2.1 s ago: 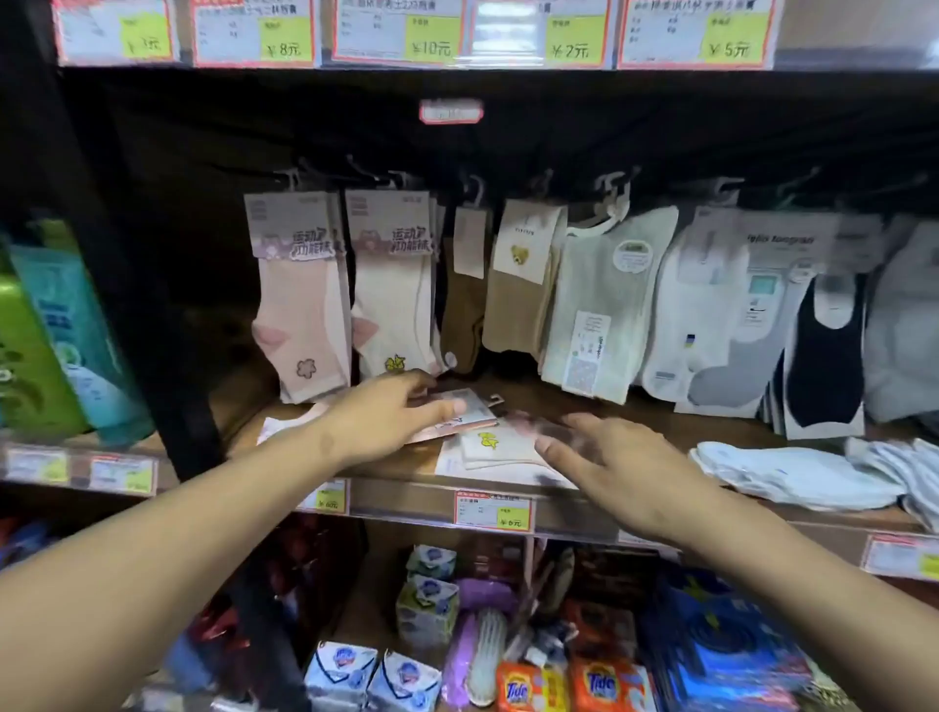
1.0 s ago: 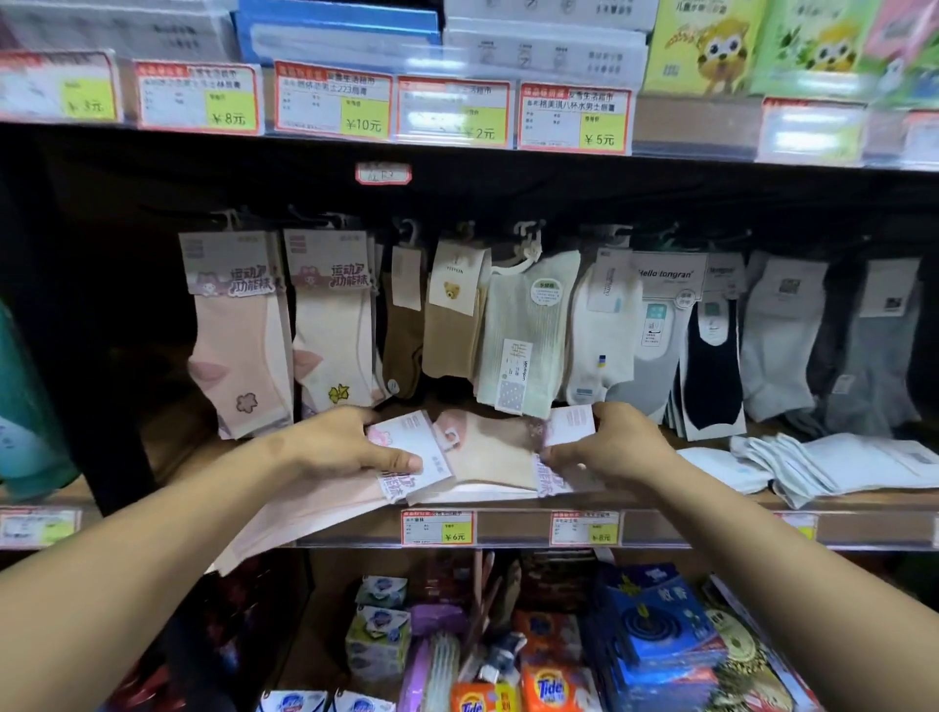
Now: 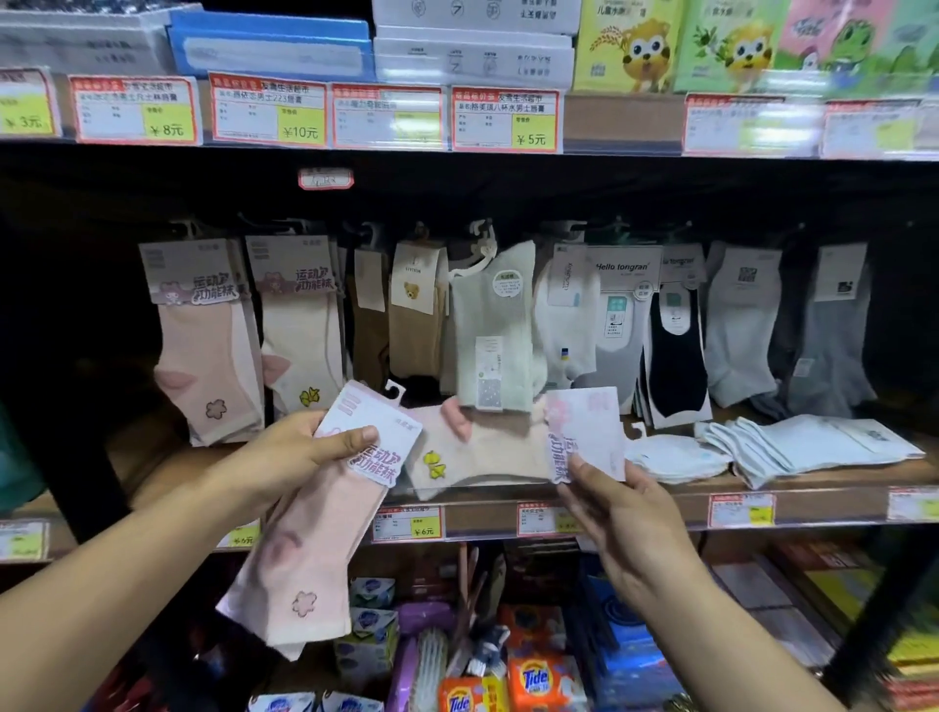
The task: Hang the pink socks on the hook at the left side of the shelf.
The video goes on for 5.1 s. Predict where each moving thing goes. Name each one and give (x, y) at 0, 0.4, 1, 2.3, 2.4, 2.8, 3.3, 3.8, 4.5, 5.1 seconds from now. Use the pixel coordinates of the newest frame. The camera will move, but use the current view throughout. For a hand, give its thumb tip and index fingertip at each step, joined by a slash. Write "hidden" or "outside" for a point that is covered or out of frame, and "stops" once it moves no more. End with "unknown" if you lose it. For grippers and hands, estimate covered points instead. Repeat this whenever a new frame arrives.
pink socks with flower: (323, 517) (344, 505) (339, 473) (215, 364) (216, 362) (218, 353) (211, 354) (207, 356) (214, 355) (196, 352)
cream socks with yellow bow: (511, 443) (630, 402) (658, 469) (331, 348) (327, 344) (316, 340) (305, 342) stops
left hand: (387, 435)/(382, 443) (340, 408)/(361, 416) (322, 387)/(344, 375) (193, 288)/(200, 279) (192, 285)/(199, 278) (188, 274)/(189, 273) (174, 277)/(159, 269) (172, 288)/(160, 288) (171, 320)/(133, 323) (205, 354)/(167, 332)
right hand: (570, 466)/(570, 451) (692, 403)/(691, 399) (694, 367)/(681, 368) (331, 293)/(336, 277) (320, 287)/(327, 266) (307, 284)/(314, 258) (309, 286)/(323, 266) (314, 307)/(323, 291) (300, 346)/(327, 330) (287, 360)/(331, 322)

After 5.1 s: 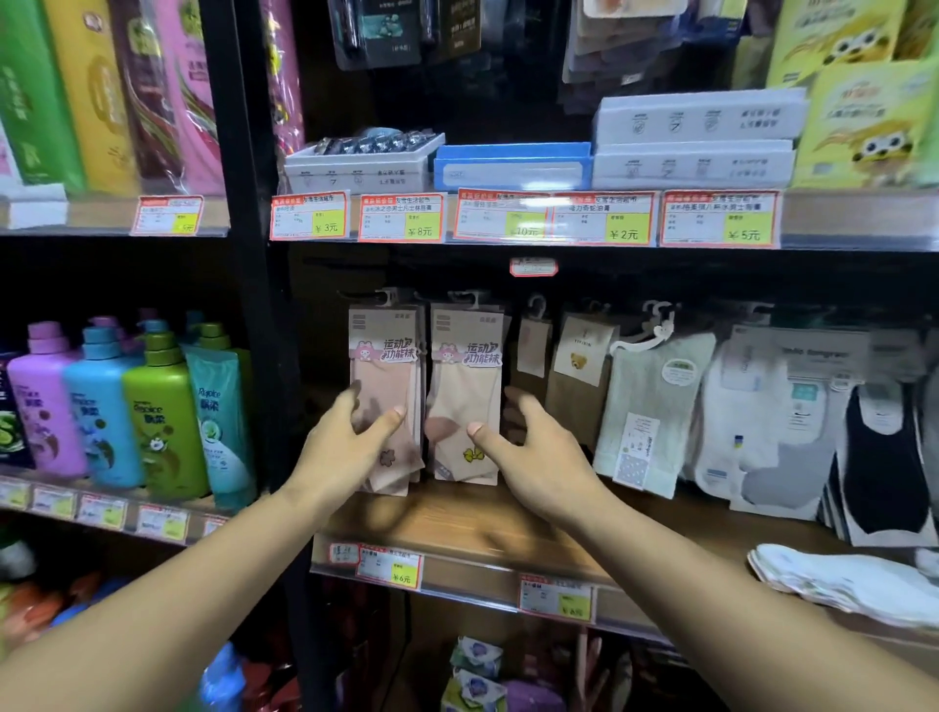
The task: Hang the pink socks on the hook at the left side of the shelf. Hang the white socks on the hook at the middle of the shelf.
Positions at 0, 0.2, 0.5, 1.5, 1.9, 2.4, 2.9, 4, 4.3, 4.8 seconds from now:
white ankle socks with blue-yellow mark: (848, 595) (848, 595) (848, 595) (848, 595) (848, 595) (835, 597) (790, 557) (866, 485) (848, 468) (768, 466)
white ankle socks with blue-yellow mark: (851, 577) (851, 577) (851, 577) (851, 577) (851, 577) (857, 574) (820, 506) (899, 524) (885, 524) outside
left hand: (402, 404)/(369, 381) (428, 422)/(389, 383) (519, 449)/(480, 405) (898, 505)/(820, 469) (928, 575)/(845, 528) (883, 598)/(839, 570) (858, 562)/(827, 507) (874, 440)/(884, 455) (876, 468)/(870, 463) (793, 406)/(784, 386)
right hand: (473, 419)/(504, 386) (508, 429)/(531, 380) (600, 459)/(618, 398) outside outside outside (913, 505)/(888, 518) outside outside outside

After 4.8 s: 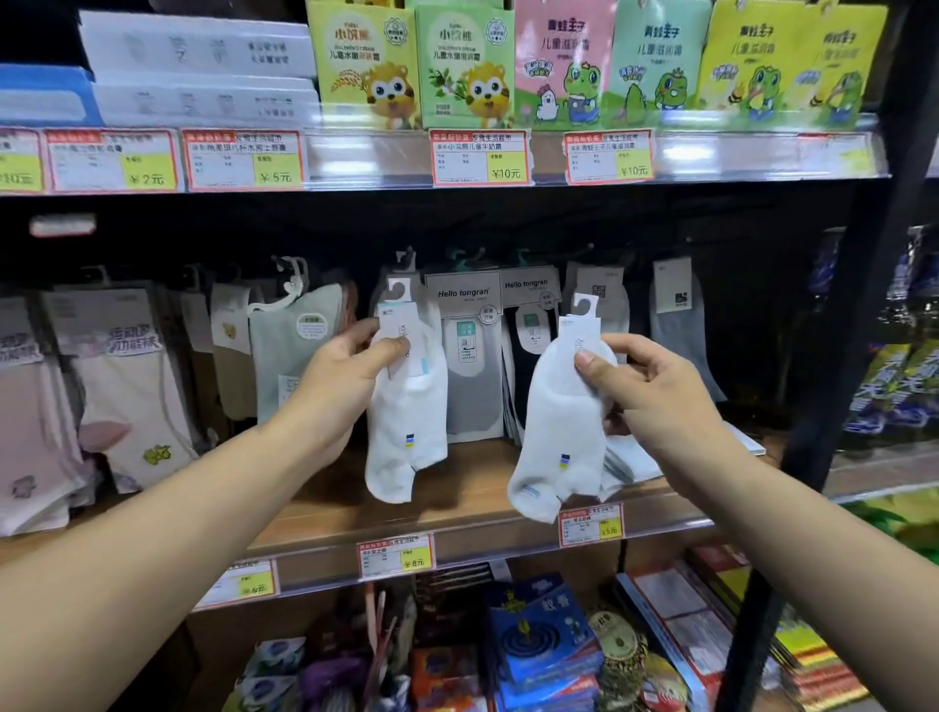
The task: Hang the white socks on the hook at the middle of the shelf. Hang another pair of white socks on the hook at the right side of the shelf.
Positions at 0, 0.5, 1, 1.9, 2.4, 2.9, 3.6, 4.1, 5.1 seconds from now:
white ankle socks with blue-yellow mark: (406, 399) (408, 375) (417, 358) (379, 347) (379, 347) hidden hidden hidden hidden
white ankle socks with blue-yellow mark: (565, 418) (509, 391) (491, 396) (422, 351) (404, 352) stops
white socks with square-logo label: (638, 462) (638, 462) (638, 462) (638, 462) (638, 462) (638, 462) (638, 462) (633, 456) (617, 461)
white socks with square-logo label: (734, 445) (734, 445) (734, 445) (734, 445) (734, 445) (734, 445) (666, 448) (656, 447) (668, 415)
left hand: (407, 341)/(411, 325) (425, 320)/(422, 309) (413, 293)/(402, 293) (367, 345)/(387, 319) (389, 368)/(420, 362) (536, 395)/(553, 408) (642, 395)/(630, 417) (668, 408)/(646, 434) (654, 395)/(657, 414)
right hand: (581, 355)/(578, 348) (519, 349)/(519, 334) (500, 358)/(498, 342) (426, 304)/(426, 293) (458, 346)/(466, 340) (666, 410)/(665, 409) (728, 422)/(738, 441) (700, 444)/(734, 444) (694, 397)/(694, 395)

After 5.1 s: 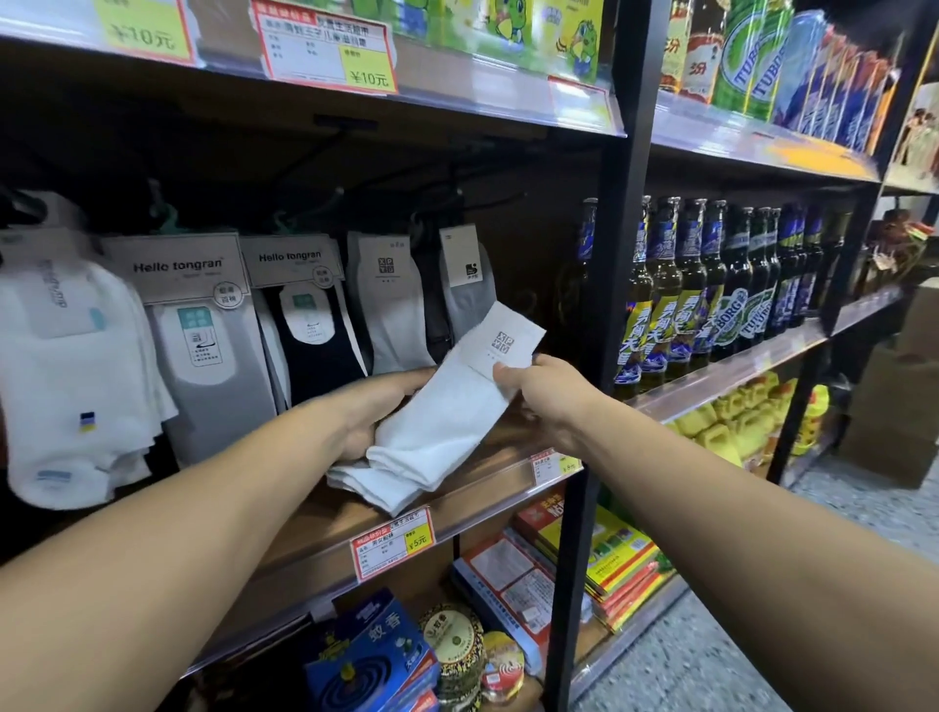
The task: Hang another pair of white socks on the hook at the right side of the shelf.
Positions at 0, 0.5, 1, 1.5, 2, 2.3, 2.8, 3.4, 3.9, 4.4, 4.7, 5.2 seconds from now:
white socks with square-logo label: (384, 473) (402, 370) (435, 350) (411, 343) (394, 315) (395, 322) (389, 321) (385, 327) (356, 325) stops
white socks with square-logo label: (458, 396) (497, 349) (541, 362) (536, 387) (496, 399) (471, 391) (470, 388) (466, 380) (438, 325) (415, 338) (418, 340) (399, 338)
left hand: (451, 375)/(457, 395) (395, 293)/(392, 300) (414, 289)/(422, 292) (416, 270)/(406, 272) (389, 259)/(393, 257) (387, 265)/(383, 259) (371, 261)/(376, 262) (371, 276)/(375, 267) (327, 250)/(348, 263) (301, 259)/(320, 268) (301, 267)/(321, 278) (284, 278)/(305, 287)
right hand: (491, 371)/(492, 368) (527, 314)/(507, 308) (551, 298)/(537, 288) (554, 321)/(532, 313) (517, 336)/(492, 334) (490, 323)/(467, 322) (487, 319)/(466, 318) (480, 310)/(464, 310) (445, 272)/(437, 266) (417, 290)/(423, 292) (440, 329)/(435, 335) (441, 357)/(426, 364)

